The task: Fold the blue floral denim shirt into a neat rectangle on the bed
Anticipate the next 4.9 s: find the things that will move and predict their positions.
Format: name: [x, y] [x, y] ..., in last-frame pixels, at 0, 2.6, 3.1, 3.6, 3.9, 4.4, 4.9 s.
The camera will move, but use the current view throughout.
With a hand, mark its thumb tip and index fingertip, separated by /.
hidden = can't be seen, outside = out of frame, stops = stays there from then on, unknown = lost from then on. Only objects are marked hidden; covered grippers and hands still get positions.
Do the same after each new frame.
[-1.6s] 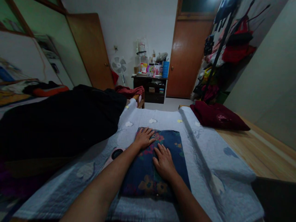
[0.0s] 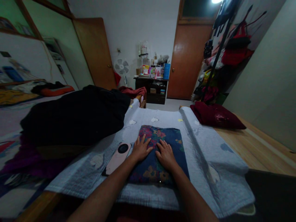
left hand: [152, 148]/[150, 139] [149, 136]/[149, 137] [151, 136]/[151, 135] [151, 136]/[152, 135] [151, 135]/[151, 134] [150, 134]/[150, 133] [150, 133]/[150, 131]
right hand: [157, 151]/[157, 144] [176, 143]/[174, 140] [175, 145]/[174, 139] [176, 144]/[175, 139] [177, 143]/[176, 136] [176, 142]/[176, 135] [176, 140]/[176, 133]

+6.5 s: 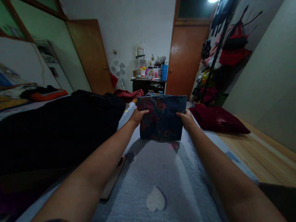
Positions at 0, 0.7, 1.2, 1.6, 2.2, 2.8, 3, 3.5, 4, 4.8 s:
blue floral denim shirt: [161, 118] [163, 148] [161, 169] [162, 172] [163, 172] [164, 172] [164, 171] [164, 173] [161, 177] [162, 176]
left hand: [150, 111]/[148, 106] [139, 155]/[143, 147] [131, 190]/[136, 177] [138, 192]/[145, 186] outside/[150, 214] [153, 189]/[159, 181] [156, 179]/[158, 173] [155, 203]/[160, 195] [166, 215]/[171, 206] [145, 211]/[149, 215]
right hand: [176, 114]/[178, 109] [189, 152]/[187, 143] [190, 185]/[188, 176] [185, 194]/[177, 192] [178, 190]/[175, 186] [176, 204]/[176, 198] [173, 201]/[173, 201] [172, 213]/[167, 205] outside [199, 211]/[186, 200]

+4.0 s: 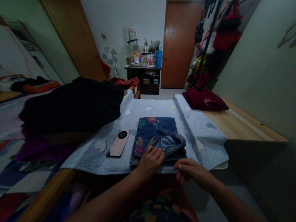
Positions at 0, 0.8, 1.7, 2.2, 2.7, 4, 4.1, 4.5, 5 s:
blue floral denim shirt: [157, 139] [158, 138] [157, 139] [158, 138] [159, 141] [158, 129] [158, 129] [158, 131] [157, 131]
left hand: [161, 159]/[165, 155] [147, 156]/[150, 158] [145, 147]/[152, 139] [156, 153]/[157, 145] [144, 135]/[139, 127] [146, 123]/[142, 112] [146, 123]/[142, 113] [145, 130]/[136, 124] [142, 137]/[139, 130]
right hand: [177, 165]/[175, 169] [183, 155]/[175, 150] [175, 151]/[169, 144] [165, 156]/[163, 145] [175, 134]/[178, 132] [172, 125]/[173, 116] [170, 125]/[172, 117] [172, 131]/[175, 125] [175, 136]/[177, 131]

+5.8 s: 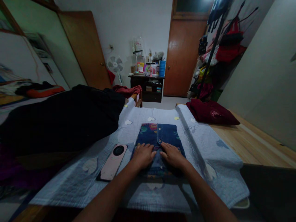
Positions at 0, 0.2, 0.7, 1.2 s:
left hand: [156, 152]/[154, 149] [155, 140]/[157, 135] [156, 140]/[153, 132] [159, 130]/[160, 126]
right hand: [161, 153]/[160, 144] [164, 137]/[160, 136] [157, 138]/[159, 130] [158, 138]/[162, 130]

